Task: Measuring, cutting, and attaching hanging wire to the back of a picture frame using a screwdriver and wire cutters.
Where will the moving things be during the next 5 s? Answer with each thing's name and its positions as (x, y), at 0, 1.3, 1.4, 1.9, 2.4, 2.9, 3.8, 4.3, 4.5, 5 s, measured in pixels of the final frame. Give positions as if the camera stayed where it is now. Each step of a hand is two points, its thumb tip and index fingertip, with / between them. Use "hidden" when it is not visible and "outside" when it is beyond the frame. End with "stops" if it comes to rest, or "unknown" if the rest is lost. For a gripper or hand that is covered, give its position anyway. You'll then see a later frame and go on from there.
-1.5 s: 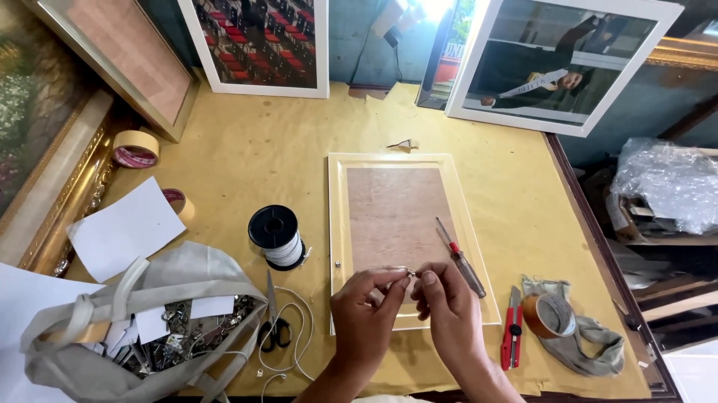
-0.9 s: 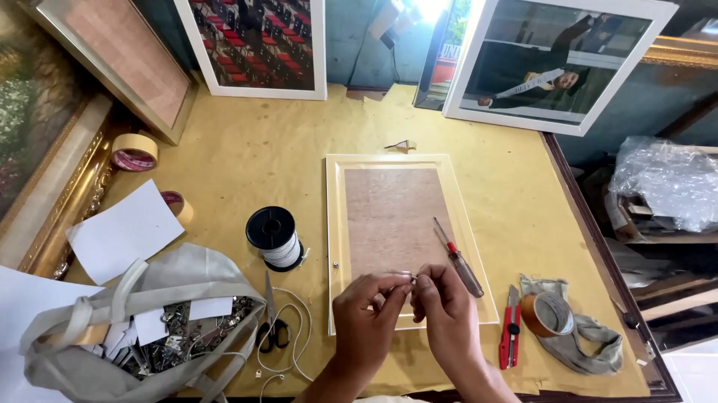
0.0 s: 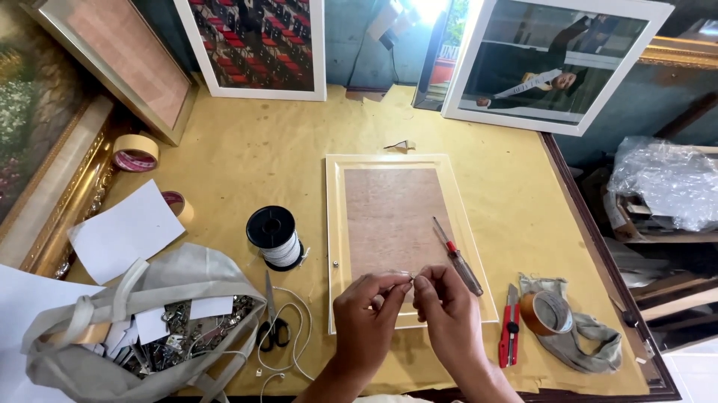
screwdriver with red and clear handle: (458, 260) (452, 254) (439, 259) (391, 291) (510, 298) (558, 284) (564, 267) (541, 259) (536, 261) (534, 254)
small metal hanger with screw: (411, 278) (328, 283) (320, 291) (330, 285) (450, 281) (500, 252) (495, 256) (488, 257) stops
left hand: (405, 285)/(408, 282) (328, 286)/(323, 283) (320, 294)/(316, 290) (331, 290)/(325, 284) (447, 284)/(449, 280) (498, 254)/(498, 255) (493, 257)/(494, 258) (484, 262)/(483, 258) stops
right hand: (420, 280)/(419, 286) (449, 278)/(456, 249) (441, 282)/(443, 256) (408, 303)/(391, 287) (530, 318)/(513, 294) (572, 308)/(556, 278) (579, 285)/(564, 263) (555, 275)/(542, 256) (550, 274)/(536, 257) (552, 257)/(530, 251)

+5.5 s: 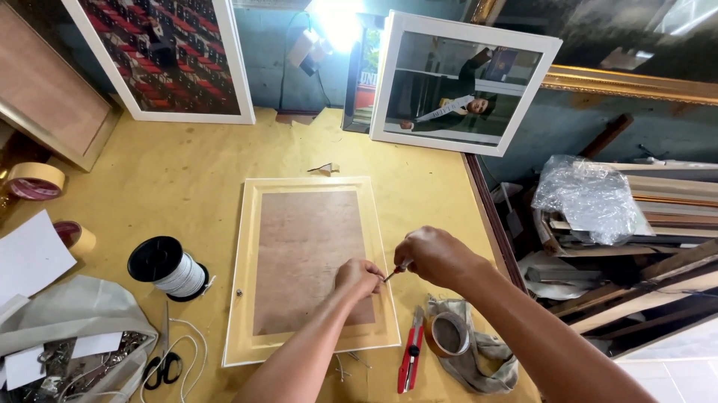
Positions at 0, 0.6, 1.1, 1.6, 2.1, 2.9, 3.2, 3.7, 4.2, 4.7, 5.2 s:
right hand: (412, 269)/(402, 270) (393, 264)/(418, 266) (407, 265)/(395, 268) (422, 272)/(400, 254) (410, 268)/(408, 246) (399, 261)/(405, 271) (416, 271)/(399, 271) (421, 267)/(403, 275) (420, 263)/(402, 265) (426, 266)/(404, 255) (421, 270)/(392, 253)

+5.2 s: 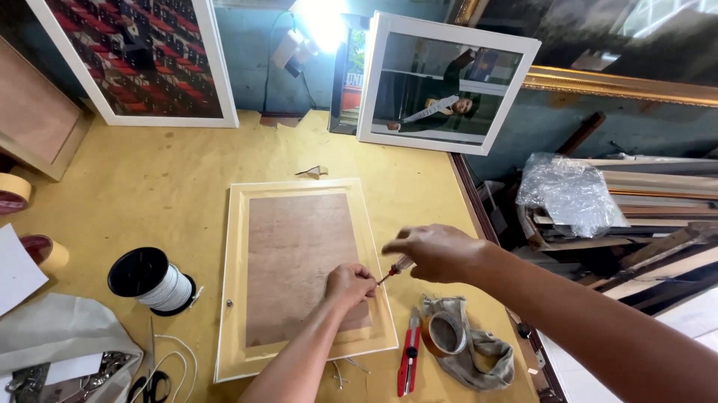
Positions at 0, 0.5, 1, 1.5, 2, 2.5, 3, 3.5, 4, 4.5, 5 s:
right hand: (418, 271)/(388, 255) (411, 265)/(401, 274) (413, 267)/(390, 270) (413, 268)/(387, 276) (417, 271)/(397, 275) (413, 267)/(395, 271) (413, 263)/(398, 264) (422, 263)/(402, 269) (434, 260)/(398, 258) (417, 266)/(399, 260) (413, 264)/(398, 253)

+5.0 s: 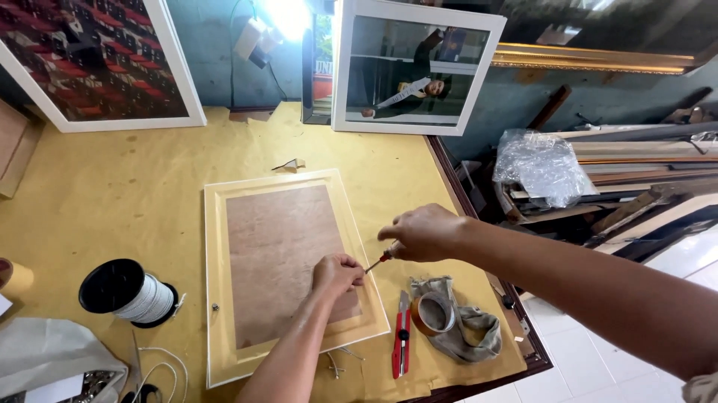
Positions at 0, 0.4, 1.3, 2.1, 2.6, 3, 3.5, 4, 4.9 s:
right hand: (395, 249)/(380, 240) (382, 238)/(384, 239) (394, 251)/(383, 258) (376, 244)/(388, 228) (389, 238)/(400, 247) (386, 239)/(388, 249) (385, 241)/(387, 250) (389, 251)/(381, 255) (402, 246)/(383, 258)

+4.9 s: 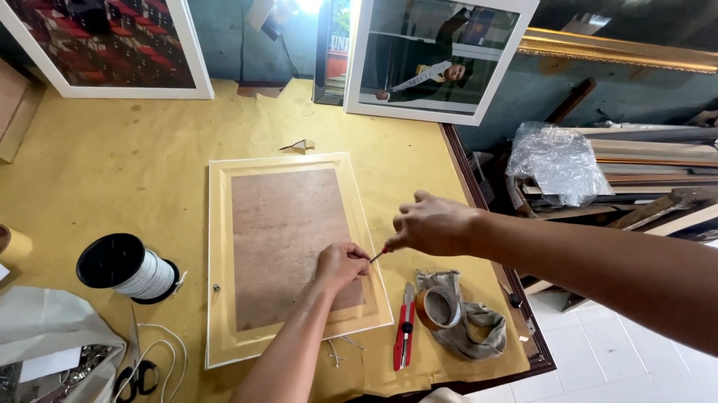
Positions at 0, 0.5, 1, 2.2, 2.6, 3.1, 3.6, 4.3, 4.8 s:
screwdriver with red and clear handle: (388, 249) (387, 243) (395, 241) (389, 249) (389, 243) (391, 245) (387, 246) (438, 253) (438, 253)
right hand: (413, 236)/(392, 248) (400, 234)/(384, 237) (415, 245)/(385, 220) (411, 238)/(394, 248) (397, 230)/(394, 229) (413, 244)/(397, 247) (393, 239)/(384, 238) (390, 275)/(398, 262) (363, 277)/(383, 282)

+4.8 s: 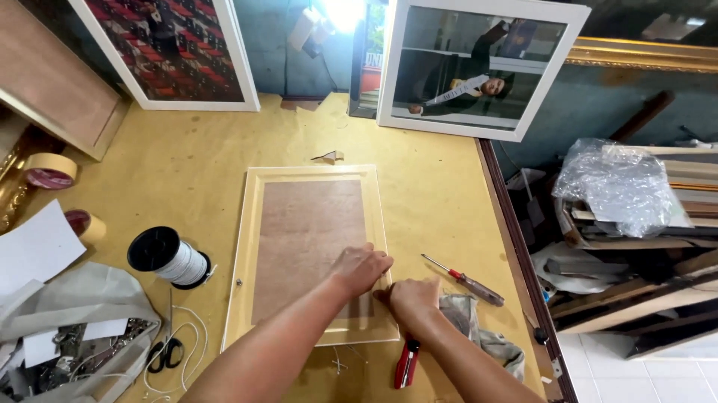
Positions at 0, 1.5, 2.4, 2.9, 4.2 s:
white hanging cord: (183, 264) (183, 264) (122, 221) (37, 188) (292, 200)
left hand: (379, 272)/(378, 274) (134, 281)/(136, 292) outside outside (108, 237)/(115, 248)
right hand: (374, 292)/(396, 299) (192, 304)/(205, 311) (110, 290)/(116, 279) outside (423, 176)/(420, 190)

